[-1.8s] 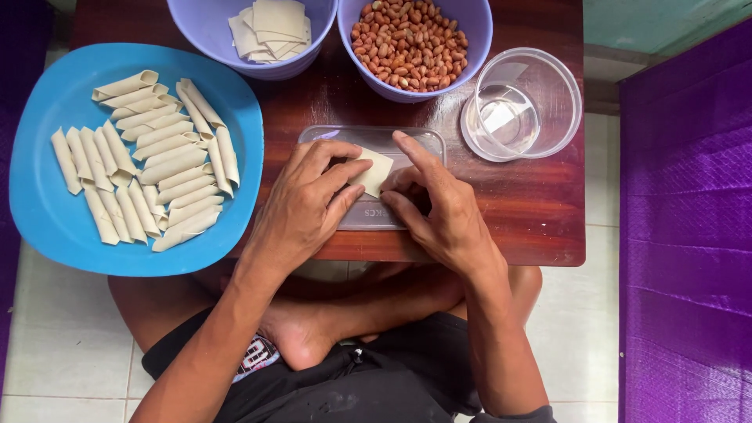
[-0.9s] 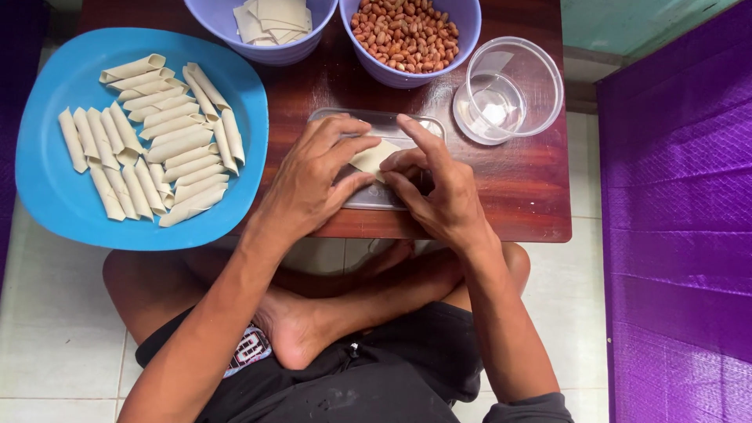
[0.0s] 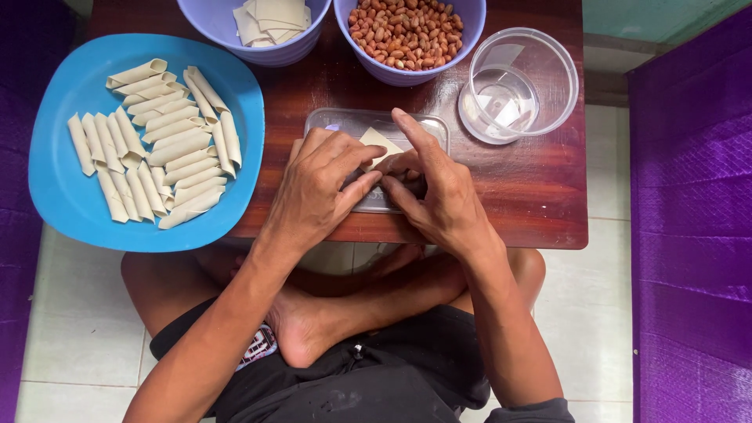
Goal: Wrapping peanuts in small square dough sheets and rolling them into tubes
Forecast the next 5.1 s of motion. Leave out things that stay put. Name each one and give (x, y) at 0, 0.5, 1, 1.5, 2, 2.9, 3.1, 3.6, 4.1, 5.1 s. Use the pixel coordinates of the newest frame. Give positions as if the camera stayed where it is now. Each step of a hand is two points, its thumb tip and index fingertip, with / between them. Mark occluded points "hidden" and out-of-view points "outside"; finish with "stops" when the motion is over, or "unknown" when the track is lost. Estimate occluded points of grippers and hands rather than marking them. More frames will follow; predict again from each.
small square dough sheet: (378, 149) (374, 150) (370, 150) (375, 149) (373, 163) (359, 169) (362, 165) stops
left hand: (378, 174)/(382, 157) (372, 188)/(374, 182) (370, 182)/(375, 177) (375, 175)/(374, 172) (374, 183)/(360, 186) (362, 188)/(359, 178) (358, 188)/(356, 183) (365, 180)/(356, 182) stops
right hand: (387, 181)/(396, 114) (383, 177)/(393, 110) (394, 169)/(401, 105) (397, 165)/(406, 104) (382, 191)/(383, 128) (375, 180)/(354, 123) (375, 184)/(353, 115) (382, 191)/(376, 167) (370, 184)/(360, 145) (371, 183)/(362, 136)

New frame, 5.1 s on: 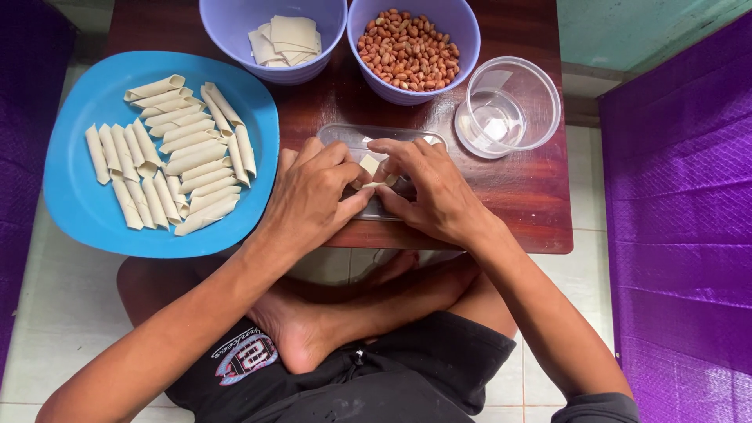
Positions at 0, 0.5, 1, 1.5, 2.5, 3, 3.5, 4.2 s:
small square dough sheet: (371, 172) (368, 167) (369, 166) (368, 165) (374, 169) (377, 167) (373, 155) (368, 172)
left hand: (371, 191)/(362, 188) (369, 185)/(361, 185) (368, 181)/(357, 183) (365, 178)/(358, 180) (364, 173)/(360, 175) (365, 169)/(360, 167) (373, 164)/(378, 166) (375, 164)/(369, 180)
right hand: (378, 189)/(372, 145) (380, 181)/(369, 139) (380, 182)/(365, 130) (378, 181)/(364, 124) (376, 179)/(372, 130) (374, 171)/(372, 120) (378, 161)/(417, 119) (398, 176)/(434, 120)

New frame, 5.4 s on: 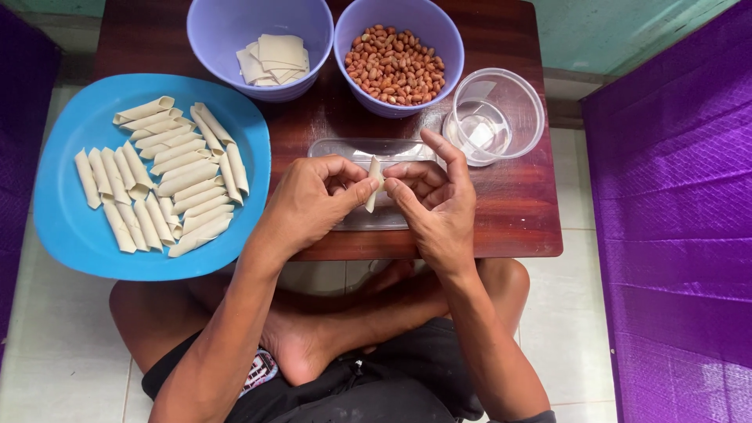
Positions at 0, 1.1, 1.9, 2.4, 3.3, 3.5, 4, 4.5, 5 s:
small square dough sheet: (374, 183) (392, 178) (452, 171) (467, 148) (454, 130) (452, 129) (423, 137) (404, 159) (406, 170)
left hand: (373, 191)/(369, 189) (394, 186)/(391, 183) (457, 173)/(452, 171) (475, 146)/(469, 151) (459, 129)/(453, 134) (458, 127)/(451, 134) (427, 134)/(423, 141) (406, 156)/(404, 163) (407, 168)/(407, 173)
right hand: (389, 183)/(428, 130) (400, 186)/(435, 138) (489, 180)/(516, 153) (510, 171)/(497, 173) (458, 168)/(487, 151) (456, 169)/(486, 158) (476, 165)/(512, 130) (487, 175)/(512, 146) (478, 196)/(486, 174)

